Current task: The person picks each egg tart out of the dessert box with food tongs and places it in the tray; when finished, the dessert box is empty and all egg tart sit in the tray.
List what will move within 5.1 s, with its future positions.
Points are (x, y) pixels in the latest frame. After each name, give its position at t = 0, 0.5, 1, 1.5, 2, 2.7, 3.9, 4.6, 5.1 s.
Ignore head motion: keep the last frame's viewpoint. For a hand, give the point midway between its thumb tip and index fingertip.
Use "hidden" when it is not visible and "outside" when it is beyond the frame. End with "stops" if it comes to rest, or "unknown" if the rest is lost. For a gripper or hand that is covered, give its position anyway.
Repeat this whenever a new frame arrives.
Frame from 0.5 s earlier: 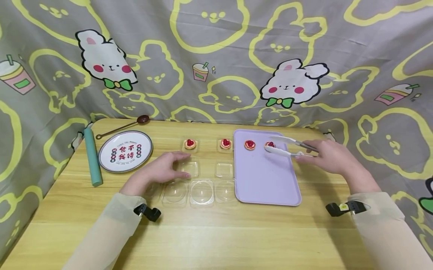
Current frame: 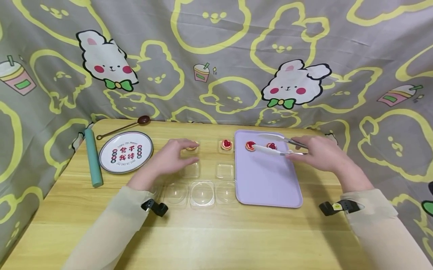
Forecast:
white-tipped metal food tongs: (282, 146) (268, 142) (263, 141) (251, 145) (245, 144) (243, 145) (272, 148) (275, 158) (277, 157)
egg tart with red topping: (226, 145) (226, 145) (226, 145) (226, 145) (225, 147) (225, 147) (250, 149) (254, 159) (254, 159)
left hand: (199, 153) (222, 140) (228, 143) (226, 148) stops
right hand: (291, 148) (277, 143) (271, 142) (260, 145) (251, 147) (252, 150) (279, 151) (283, 161) (286, 160)

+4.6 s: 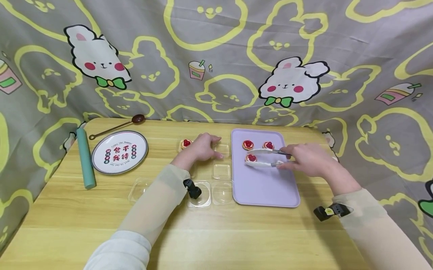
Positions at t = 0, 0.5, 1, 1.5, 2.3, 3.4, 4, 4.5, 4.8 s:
white-tipped metal food tongs: (272, 157) (274, 156) (276, 153) (266, 145) (250, 142) (209, 139) (202, 139) stops
left hand: (223, 148) (223, 147) (222, 144) (204, 137) (187, 142) stops
right hand: (281, 161) (283, 160) (285, 155) (276, 148) (256, 145) (215, 141) (209, 142) stops

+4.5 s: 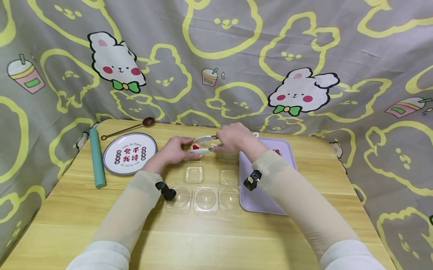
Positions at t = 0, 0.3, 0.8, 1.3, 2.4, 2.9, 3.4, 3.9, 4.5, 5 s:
white-tipped metal food tongs: (212, 144) (211, 144) (212, 144) (213, 144) (243, 144) (268, 152) (287, 158) (299, 167) (302, 172) (302, 171)
egg tart with red topping: (196, 148) (196, 148) (196, 147) (197, 147) (222, 143) (245, 148) (265, 154) (277, 163) (279, 168) (279, 169)
right hand: (219, 148) (219, 148) (220, 148) (221, 148) (251, 148) (276, 156) (298, 163) (313, 176) stops

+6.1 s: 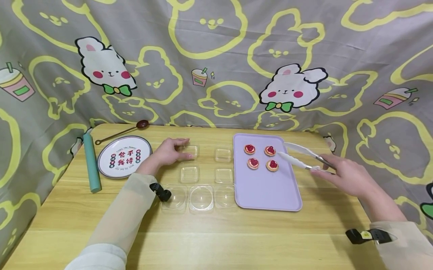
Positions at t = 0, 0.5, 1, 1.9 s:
white-tipped metal food tongs: (305, 158) (312, 157) (314, 162) (313, 163)

